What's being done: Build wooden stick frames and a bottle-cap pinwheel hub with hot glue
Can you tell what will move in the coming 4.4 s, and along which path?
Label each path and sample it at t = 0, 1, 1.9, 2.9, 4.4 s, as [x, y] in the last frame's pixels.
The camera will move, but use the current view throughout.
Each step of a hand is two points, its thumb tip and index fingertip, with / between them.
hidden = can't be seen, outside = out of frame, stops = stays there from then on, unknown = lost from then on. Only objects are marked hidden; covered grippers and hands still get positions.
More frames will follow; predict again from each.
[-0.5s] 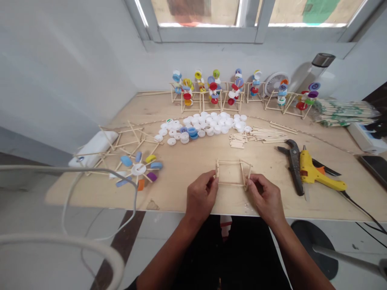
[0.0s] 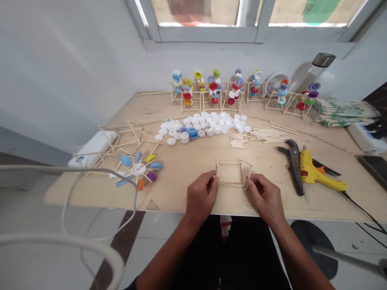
wooden stick frame: [233, 173] [234, 173] [207, 171] stops
left hand: [217, 180]/[218, 174] [216, 180]/[218, 174] [214, 185]/[215, 174] [194, 182]/[192, 169] [145, 193]/[147, 184]
right hand: [249, 182]/[246, 181] [249, 182]/[246, 181] [253, 184]/[250, 179] [239, 186]/[236, 180] [225, 188]/[220, 183]

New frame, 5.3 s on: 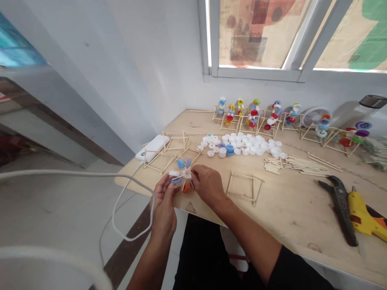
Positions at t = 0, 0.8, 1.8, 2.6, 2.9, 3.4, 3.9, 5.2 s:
bottle-cap pinwheel: [186, 175] [205, 196] [247, 200] [247, 178] [247, 178] [245, 177] stops
left hand: [173, 183]/[169, 175] [182, 203]/[181, 190] [234, 197]/[236, 195] [228, 176]/[228, 171] stops
right hand: [193, 175]/[190, 175] [230, 198]/[229, 196] [272, 207]/[264, 203] [268, 184]/[262, 182] [266, 183]/[261, 181] [265, 182]/[261, 181] [265, 182]/[260, 181] [267, 179]/[262, 176]

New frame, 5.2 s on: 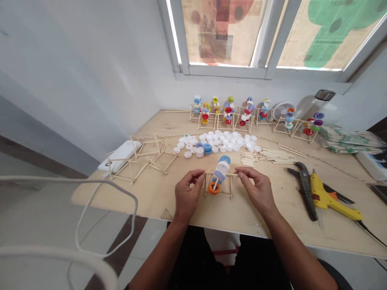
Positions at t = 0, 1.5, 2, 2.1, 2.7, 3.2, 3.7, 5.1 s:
left hand: [204, 176]/[204, 172] [204, 190]/[207, 185] [206, 190]/[209, 187] [207, 190]/[209, 188] [207, 191]/[209, 189] [207, 188]/[209, 185] [208, 188]/[211, 187] [215, 182]/[216, 182]
right hand: [240, 174]/[236, 171] [237, 195]/[235, 193] [235, 195]/[234, 195] [235, 196]/[234, 196] [235, 197]/[234, 195] [235, 198]/[234, 196] [236, 198]/[234, 199] [240, 195]/[237, 196]

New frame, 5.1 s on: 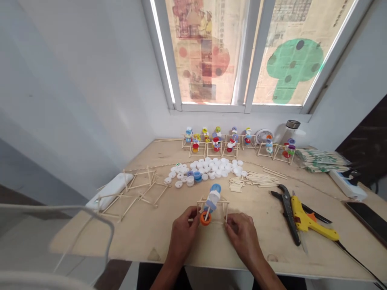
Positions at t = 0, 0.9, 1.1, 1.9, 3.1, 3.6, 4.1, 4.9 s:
wooden stick frame: [213, 212] [248, 171] [251, 162] [250, 151] stops
bottle-cap pinwheel: [211, 203] [248, 161] [251, 153] [250, 145] stops
left hand: [202, 213]/[204, 212] [236, 172]/[237, 172] [241, 163]/[242, 163] [241, 153]/[243, 153] [242, 154]/[241, 149] [242, 155]/[241, 150] [243, 155]/[244, 148] [210, 214]/[220, 203]
right hand: [228, 225]/[225, 226] [259, 182]/[258, 185] [262, 173]/[262, 175] [257, 158]/[257, 160] [254, 158]/[254, 157] [253, 156]/[254, 155] [259, 159]/[257, 158] unknown

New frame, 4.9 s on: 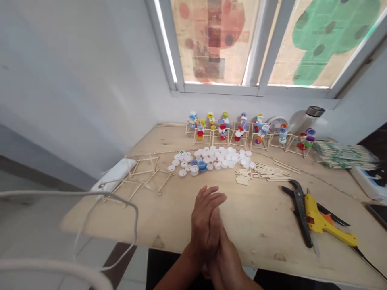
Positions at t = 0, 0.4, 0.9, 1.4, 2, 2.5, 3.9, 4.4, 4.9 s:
wooden stick frame: [157, 180] [157, 180] [157, 180] [161, 190] [208, 221] [223, 216] hidden [228, 211] [228, 209]
wooden stick frame: [121, 190] [121, 190] [121, 190] [121, 190] [121, 190] [145, 194] [129, 185] stops
left hand: [216, 213]/[227, 203] [166, 211]/[170, 201] [142, 184]/[135, 177] [143, 192]/[144, 188] [194, 220]/[199, 211] [138, 209]/[136, 204] [181, 209]/[186, 205] [213, 219]/[216, 213] [215, 217]/[216, 211]

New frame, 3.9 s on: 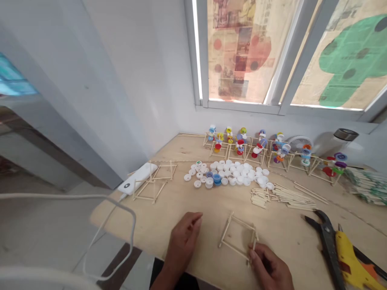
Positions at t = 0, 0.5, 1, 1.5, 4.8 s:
left hand: [197, 223]/[201, 219] [228, 240]/[231, 234] [230, 238]/[231, 232] [229, 238]/[230, 233] outside

